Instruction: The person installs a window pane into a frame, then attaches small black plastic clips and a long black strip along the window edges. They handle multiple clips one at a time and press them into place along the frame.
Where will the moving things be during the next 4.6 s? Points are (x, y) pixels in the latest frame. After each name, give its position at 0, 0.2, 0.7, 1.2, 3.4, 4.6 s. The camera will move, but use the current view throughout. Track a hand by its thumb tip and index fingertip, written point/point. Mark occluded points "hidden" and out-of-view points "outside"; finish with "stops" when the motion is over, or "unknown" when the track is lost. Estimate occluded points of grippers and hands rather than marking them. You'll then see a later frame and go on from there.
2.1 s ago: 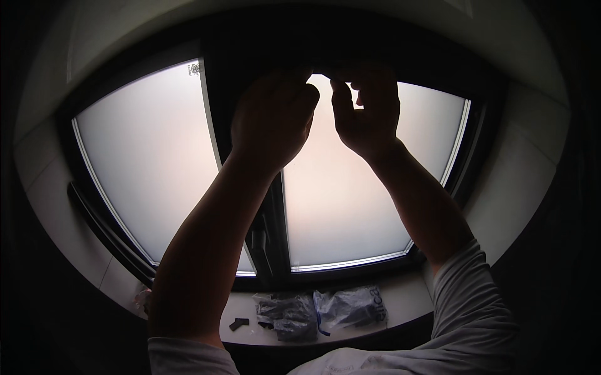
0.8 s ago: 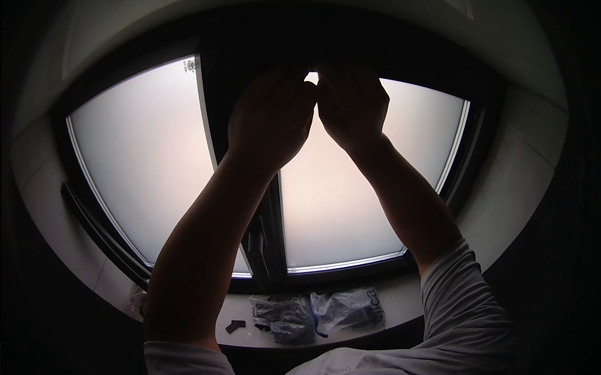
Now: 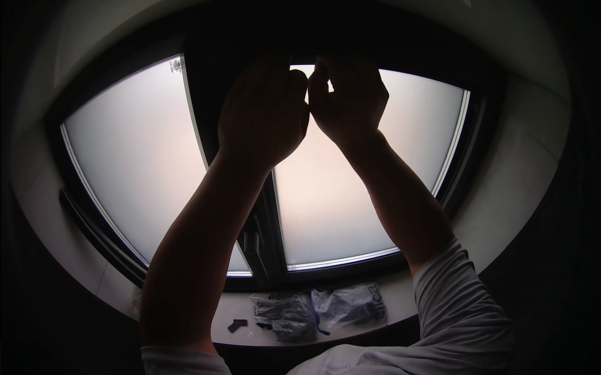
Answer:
small black plastic clip: (302, 60) (300, 61) (298, 60) (301, 63) hidden (294, 96)
black plastic corner clip: (238, 324) (238, 324) (238, 324) (238, 324) (233, 321) (281, 73)
left hand: (292, 88)/(285, 90) (290, 90)/(285, 88) (287, 91)/(284, 88) (294, 96)/(285, 94) (233, 324)/(228, 321) (265, 88)/(271, 69)
right hand: (324, 69)/(317, 61) (320, 78)/(313, 64) (321, 76)/(314, 57) (306, 78)/(308, 77) unknown

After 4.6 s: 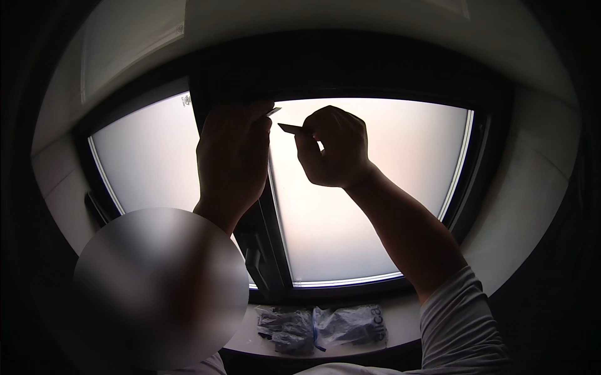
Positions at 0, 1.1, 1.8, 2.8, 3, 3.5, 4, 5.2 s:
small black plastic clip: (291, 128) (284, 134) (284, 133) (286, 132) (286, 132) (281, 127) (279, 130) (307, 135)
black plastic corner clip: (272, 112) hidden hidden hidden hidden (299, 97) hidden hidden
left hand: (263, 123)/(267, 107) (276, 110)/(293, 98) (276, 106)/(290, 94) (277, 107)/(293, 94) (279, 107)/(294, 96) (279, 101)/(269, 95) (284, 91)/(259, 88) (288, 94)/(287, 98)
right hand: (303, 130)/(307, 132) (294, 141)/(306, 146) (291, 141)/(307, 148) (287, 141)/(303, 145) (286, 141)/(302, 144) (289, 134)/(303, 140) (289, 137)/(303, 144) (306, 112)/(311, 118)

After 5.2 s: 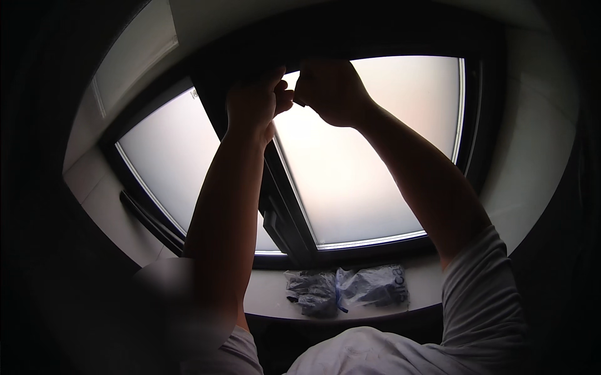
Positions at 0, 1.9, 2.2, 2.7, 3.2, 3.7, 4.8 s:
left hand: (280, 69)/(281, 73) (287, 62)/(288, 62) (291, 68)/(291, 68) (322, 115)/(316, 104) (271, 81)/(266, 77) (276, 85)/(272, 83) (222, 273)/(223, 271)
right hand: (296, 82)/(301, 86) (288, 62)/(298, 65) (300, 65)/(306, 73) (299, 96)/(306, 87) (307, 94)/(319, 98) (311, 121)/(315, 122) (306, 126)/(315, 137)

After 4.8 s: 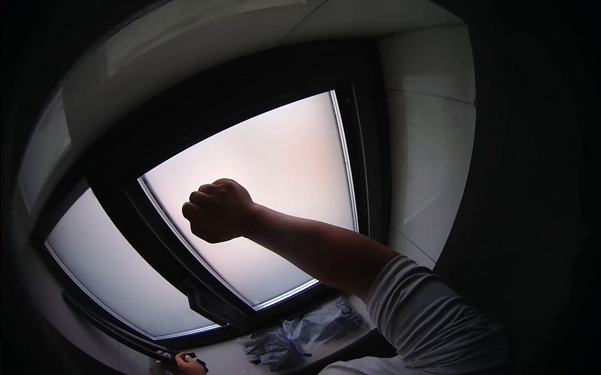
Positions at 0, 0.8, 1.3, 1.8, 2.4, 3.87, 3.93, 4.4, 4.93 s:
black plastic corner clip: hidden (183, 351) (157, 197) (160, 165) (152, 168) hidden hidden hidden hidden
left hand: (184, 352)/(184, 350) (183, 347)/(183, 347) (155, 211)/(151, 211) (161, 169)/(159, 166) (153, 170)/(149, 163) (157, 157)/(168, 166) (158, 158)/(168, 168) (159, 158)/(167, 170) (160, 153)/(167, 163)
right hand: (200, 207)/(210, 216) (210, 203)/(214, 208) (210, 203)/(217, 210) (206, 207)/(219, 215) (203, 207)/(218, 218) (160, 161)/(169, 159) (165, 160)/(170, 158) (159, 158)/(168, 156) (162, 156)/(174, 156)

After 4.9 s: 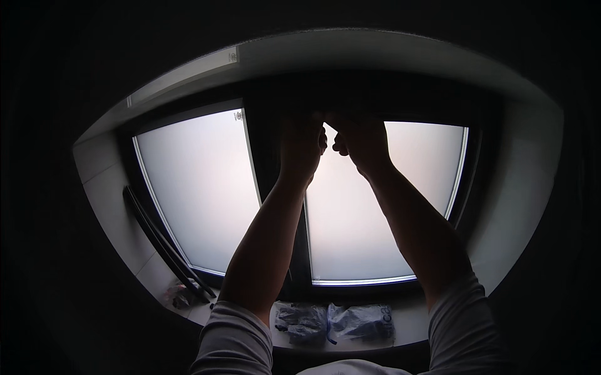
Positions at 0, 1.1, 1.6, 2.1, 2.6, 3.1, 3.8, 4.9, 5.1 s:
long black strip: hidden hidden hidden hidden (367, 301) (370, 300) (398, 178) (390, 120) (388, 121)
left hand: (322, 113)/(323, 124) (320, 114)/(325, 129) (325, 129)/(316, 126) (326, 169)/(326, 152) (306, 165)/(319, 153) (305, 168)/(316, 158) (308, 172)/(315, 162) (306, 175)/(310, 168) (299, 172)/(304, 162)
right hand: (325, 116)/(332, 120) (330, 135)/(325, 119) (331, 134)/(337, 127) (339, 173)/(340, 166) (373, 310)/(372, 308) (398, 304)/(400, 301) (436, 216)/(440, 211) (408, 130)/(419, 119) (400, 131)/(410, 123)

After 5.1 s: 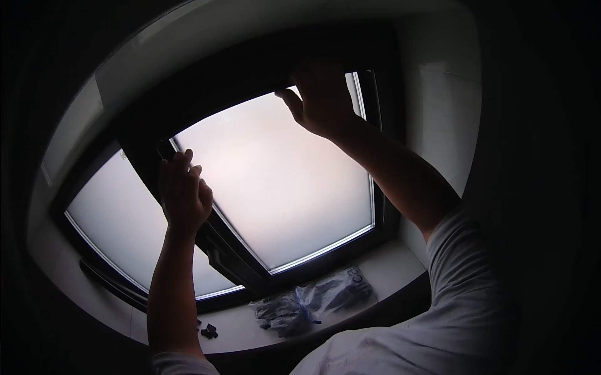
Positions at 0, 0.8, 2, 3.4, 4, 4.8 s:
long black strip: (263, 90) (270, 191) (486, 229) (253, 105) (246, 94) (253, 105)
left hand: (197, 178)/(196, 166) (194, 155)/(184, 140) outside/(125, 372) (208, 134)/(178, 106) (195, 134)/(158, 113) (178, 141)/(156, 116)
right hand: (278, 95)/(285, 82) (318, 220)/(331, 212) (497, 220)/(459, 213) (290, 98)/(289, 93) (287, 92)/(285, 84) (291, 104)/(290, 97)

